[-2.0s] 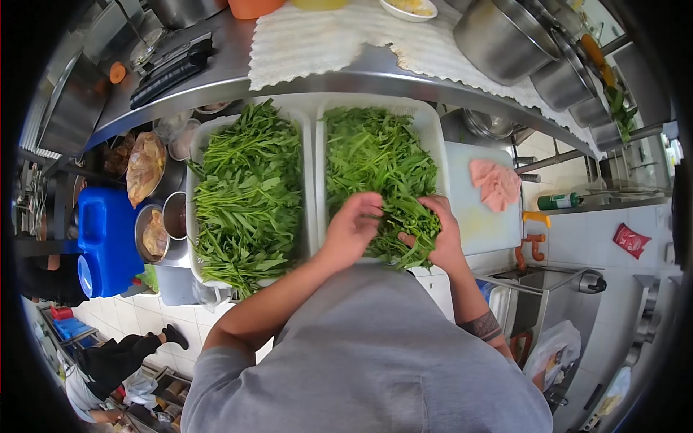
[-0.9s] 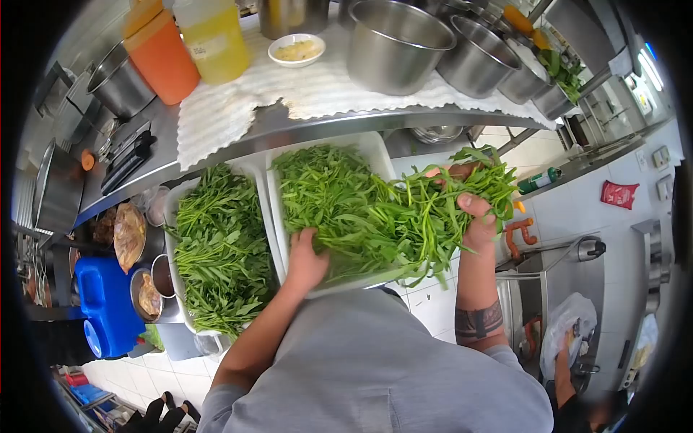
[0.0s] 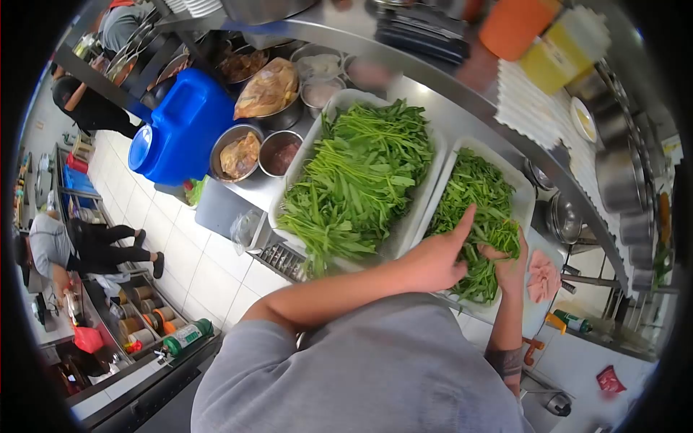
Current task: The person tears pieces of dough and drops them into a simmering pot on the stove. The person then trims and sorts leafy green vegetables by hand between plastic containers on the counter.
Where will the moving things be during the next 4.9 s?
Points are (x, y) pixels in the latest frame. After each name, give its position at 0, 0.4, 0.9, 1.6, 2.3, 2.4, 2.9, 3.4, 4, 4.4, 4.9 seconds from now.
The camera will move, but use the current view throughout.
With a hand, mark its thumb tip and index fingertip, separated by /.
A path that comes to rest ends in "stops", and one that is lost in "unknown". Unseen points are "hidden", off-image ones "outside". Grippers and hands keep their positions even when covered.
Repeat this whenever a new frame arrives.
bunch of leafy greens: (485, 247) (364, 151) (361, 172) hidden hidden hidden hidden hidden hidden hidden hidden
bunch of leafy greens: hidden hidden hidden (459, 252) (454, 260) (459, 255) (509, 264) (474, 262) (480, 275) (507, 277) (509, 280)
left hand: (457, 267)/(464, 206) (357, 232)/(361, 192) (359, 235)/(365, 193) (443, 258)/(446, 234) (443, 263)/(446, 237) (443, 262)/(450, 237) (457, 265)/(473, 239) (469, 257)/(473, 242) (464, 290)/(476, 270) (453, 257)/(466, 244) (483, 235)/(487, 228)
right hand: (483, 245)/(498, 217) (387, 137)/(390, 99) (358, 143)/(367, 98) (458, 251)/(477, 237) (456, 268)/(465, 242) (462, 260)/(471, 238) (525, 258)/(533, 235) (491, 262)/(496, 243) (469, 271)/(483, 253) (512, 271)/(520, 264) (504, 268)/(510, 264)

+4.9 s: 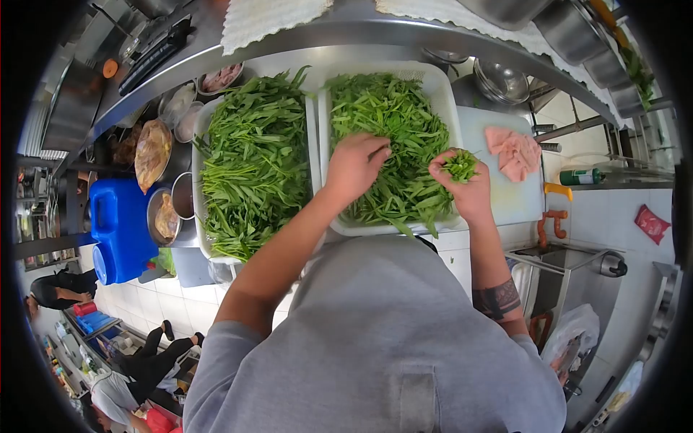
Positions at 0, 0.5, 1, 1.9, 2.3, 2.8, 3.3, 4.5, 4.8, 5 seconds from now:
bunch of leafy greens: (446, 182) (424, 164) (230, 187) hidden hidden hidden hidden hidden hidden hidden
bunch of leafy greens: hidden hidden hidden hidden (373, 199) (385, 190) (383, 190) (391, 186) stops
left hand: (387, 150)/(387, 140) (413, 161)/(416, 146) (274, 231)/(240, 206) (264, 236)/(263, 233) (346, 212)/(348, 197) (348, 161)/(365, 172) (357, 157)/(390, 165) (380, 177)/(372, 163) (387, 173)/(380, 157) (389, 170)/(384, 157)
right hand: (431, 171)/(438, 163) (411, 153)/(414, 134) (201, 158)/(212, 109) (415, 180)/(417, 172) (381, 214)/(386, 181) (400, 199)/(407, 159) (388, 205)/(406, 164) (400, 176)/(405, 163) (419, 166)/(410, 160) (412, 171)/(403, 150)

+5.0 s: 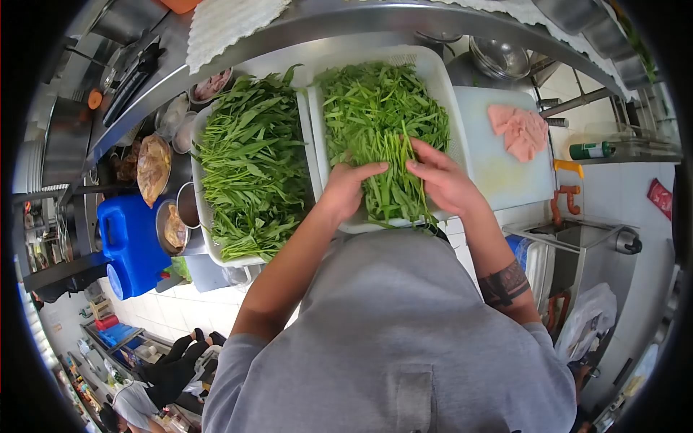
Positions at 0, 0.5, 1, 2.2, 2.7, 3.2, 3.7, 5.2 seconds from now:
bunch of leafy greens: (394, 179) (397, 184) (392, 188) (410, 194) (239, 222) (240, 216) hidden hidden
left hand: (386, 162)/(381, 148) (382, 174)/(381, 161) (374, 184)/(384, 170) (395, 184)/(403, 172) (234, 252)/(229, 242) (221, 242)/(212, 234) (386, 172)/(392, 119) (367, 167)/(383, 109)
right hand: (409, 162)/(400, 140) (424, 152)/(422, 142) (412, 152)/(414, 153) (396, 167)/(396, 146) (220, 221)/(212, 170) (231, 234)/(209, 182) (423, 192)/(427, 181) unknown

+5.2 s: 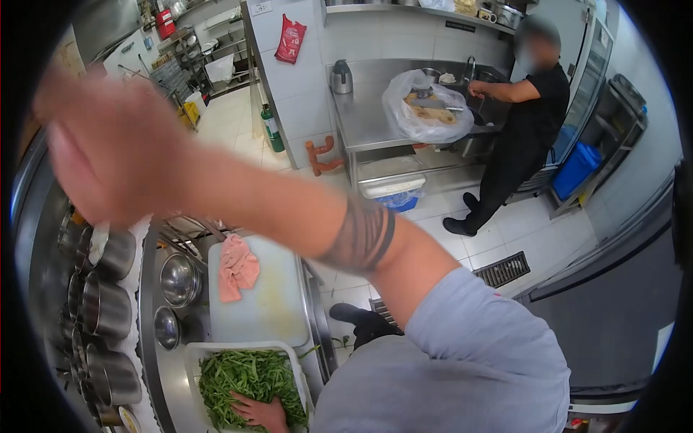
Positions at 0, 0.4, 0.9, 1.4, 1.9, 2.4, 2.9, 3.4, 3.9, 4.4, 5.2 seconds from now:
small bunch of green stems: hidden hidden hidden hidden hidden (246, 402) (260, 373) (273, 370) (256, 389) (260, 415) (263, 364)
left hand: (276, 403)/(229, 394) (277, 404)/(230, 393) (255, 402)/(222, 398) (291, 394)/(268, 391) (304, 404)/(299, 399) (264, 418)/(258, 416) (292, 402)/(284, 399) (276, 410)/(269, 406) (252, 428)/(251, 431) (261, 422)/(263, 422) (270, 421)/(264, 419)

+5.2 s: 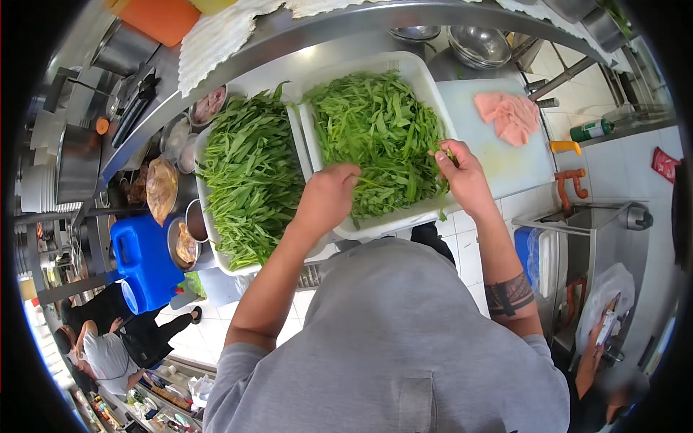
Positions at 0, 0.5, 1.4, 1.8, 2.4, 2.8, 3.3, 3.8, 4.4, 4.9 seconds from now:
small bunch of green stems: (440, 168) (416, 176) hidden hidden hidden hidden hidden hidden hidden hidden
small bunch of green stems: hidden hidden hidden hidden (407, 175) (421, 168) (403, 168) (428, 143) (437, 145) (440, 156)
left hand: (355, 179)/(356, 170) (366, 191)/(363, 185) (281, 243)/(277, 235) (367, 198)/(370, 191) (375, 182)/(379, 168) (385, 181)/(385, 163) (380, 178)/(380, 158) (379, 184)/(374, 165) (372, 181)/(375, 168) (390, 185)/(391, 175)
right hand: (439, 155)/(436, 151) (415, 166)/(412, 159) (245, 163)/(234, 136) (392, 186)/(388, 178) (418, 176)/(414, 170) (444, 172)/(442, 161) (413, 173)/(404, 154) (427, 143)/(420, 126) (432, 136)/(425, 129) (443, 143)/(441, 136)

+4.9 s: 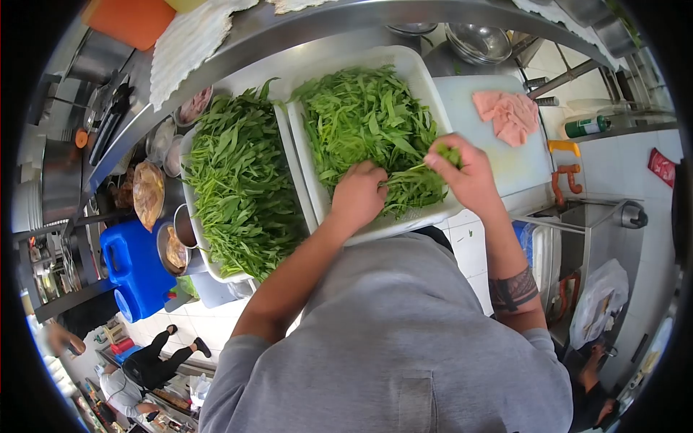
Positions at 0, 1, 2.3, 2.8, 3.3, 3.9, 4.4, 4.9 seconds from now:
small bunch of green stems: (439, 162) (418, 173) (410, 199) (450, 159) (414, 192) (415, 211) (415, 205) (411, 218)
loose heap of leafy greens: (363, 119) (363, 119) (363, 119) (365, 129) (376, 125) (377, 126) (379, 124) (382, 121)
left hand: (384, 189)/(385, 178) (394, 172)/(396, 171) (378, 202)/(379, 198) (352, 147)/(356, 113) (353, 138)/(349, 89) (349, 130)/(347, 99) (354, 152)/(362, 104) (355, 134)/(352, 88)
right hand: (442, 148)/(440, 140) (407, 176)/(408, 151) (414, 203)/(404, 189) (441, 152)/(444, 146) (402, 202)/(399, 194) (408, 227)/(413, 215) (406, 215)/(407, 202) (399, 231)/(407, 226)

